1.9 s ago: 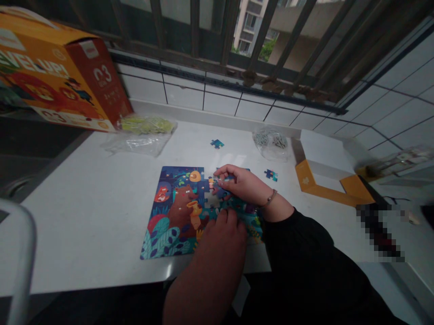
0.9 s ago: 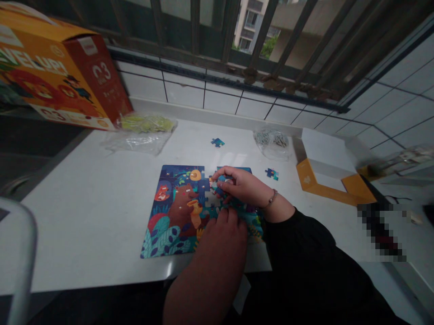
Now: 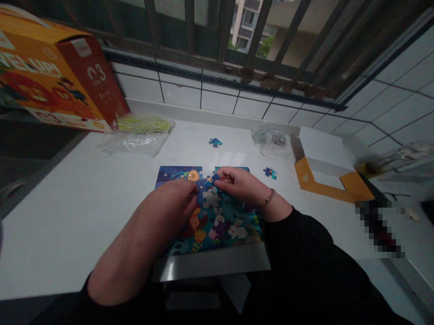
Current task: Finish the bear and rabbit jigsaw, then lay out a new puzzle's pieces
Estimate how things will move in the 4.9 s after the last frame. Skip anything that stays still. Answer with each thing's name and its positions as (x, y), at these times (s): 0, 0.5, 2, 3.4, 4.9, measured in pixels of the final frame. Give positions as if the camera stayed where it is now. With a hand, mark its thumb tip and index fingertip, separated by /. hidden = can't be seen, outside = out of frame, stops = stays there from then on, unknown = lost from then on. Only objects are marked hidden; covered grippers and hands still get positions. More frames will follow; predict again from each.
dark blue jigsaw piece: (213, 180) (205, 193) (208, 195) hidden hidden
blue and teal jigsaw piece: (215, 142) (215, 142) (215, 142) (204, 163) hidden
left hand: (195, 199)/(195, 203) (196, 203)/(195, 205) (201, 204)/(205, 200) (208, 202)/(211, 198) (209, 200)/(210, 200)
right hand: (213, 185)/(216, 184) (211, 198)/(205, 192) (214, 202)/(209, 200) (212, 171)/(207, 168) (270, 171)/(269, 167)

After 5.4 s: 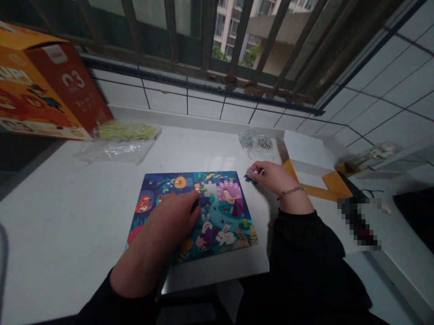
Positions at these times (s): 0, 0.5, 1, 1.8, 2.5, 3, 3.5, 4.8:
bear and rabbit jigsaw: (192, 210) (192, 210) (192, 210) (192, 210) (192, 210) (192, 210) (194, 196) (202, 149)
purple and turquoise jigsaw piece: (250, 177) (220, 181) (213, 187) hidden hidden hidden hidden hidden
left hand: (197, 207)/(198, 205) (198, 207)/(198, 204) (197, 207)/(198, 206) (198, 207)/(203, 197) (204, 209)/(198, 187) (203, 205)/(196, 183) (189, 182)/(192, 175) (233, 245)/(250, 226)
right hand: (250, 175)/(251, 176) (215, 180)/(217, 180) (210, 188)/(215, 184) (221, 173)/(222, 178) (215, 183)/(213, 181) (214, 231)/(204, 194) (205, 236)/(188, 209) (205, 169)/(197, 157)

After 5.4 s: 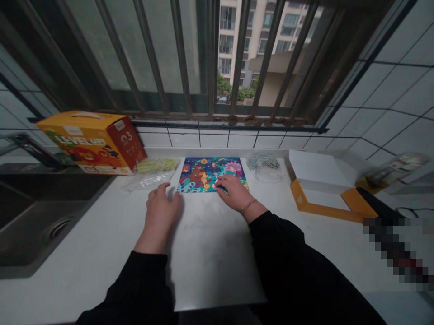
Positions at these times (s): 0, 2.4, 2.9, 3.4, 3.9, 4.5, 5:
clear plastic bag: (153, 173) hidden (179, 191) (158, 161) (161, 164) stops
stack of yellow-green puzzle pieces: (157, 165) hidden (167, 183) (212, 209) (205, 212) (210, 206) (208, 208)

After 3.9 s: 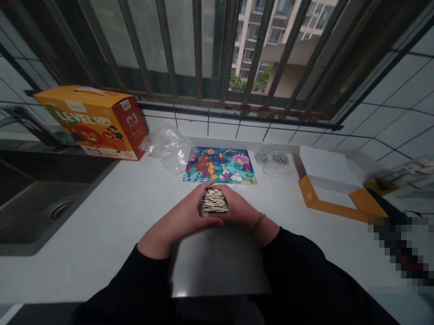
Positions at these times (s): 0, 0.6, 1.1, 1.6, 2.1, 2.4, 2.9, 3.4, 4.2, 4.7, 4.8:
stack of yellow-green puzzle pieces: (214, 201) (219, 195) (217, 197) (219, 193) (222, 192) (217, 201) (218, 200) (215, 202) (219, 203) (224, 201) (224, 201)
red and yellow patterned puzzle piece: hidden hidden hidden hidden hidden hidden hidden (227, 197) (290, 185) stops
green puzzle piece: hidden hidden hidden hidden hidden hidden hidden hidden (259, 196) (292, 197) (292, 197)
light blue and green puzzle piece: hidden hidden hidden hidden hidden hidden hidden hidden (249, 199) (254, 195) (262, 195)
left hand: (218, 217)/(216, 182) (212, 219)/(210, 183) (214, 219)/(215, 184) (211, 218)/(207, 179) (215, 216)/(206, 177) (216, 215)/(214, 191) (216, 212)/(215, 190) (219, 212)/(216, 193) (217, 216)/(219, 188) (221, 210)/(229, 198) (221, 211)/(229, 198)
right hand: (209, 218)/(210, 191) (210, 213)/(215, 185) (211, 214)/(213, 186) (213, 206)/(217, 182) (221, 184)/(219, 183) (213, 203)/(217, 196) (220, 194)/(219, 183) (219, 200)/(215, 189) (258, 199)/(254, 191) (257, 208)/(256, 192) (259, 207)/(261, 191)

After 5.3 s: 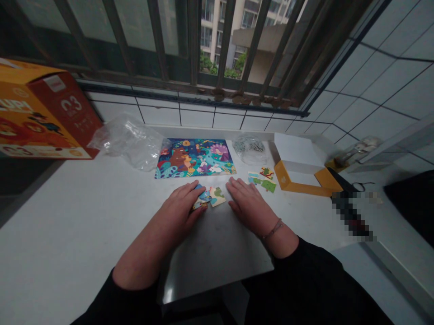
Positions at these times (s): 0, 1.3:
pink, blue and cream puzzle piece: (230, 190) (253, 183)
right hand: (233, 202)/(227, 185) (224, 219)/(212, 206)

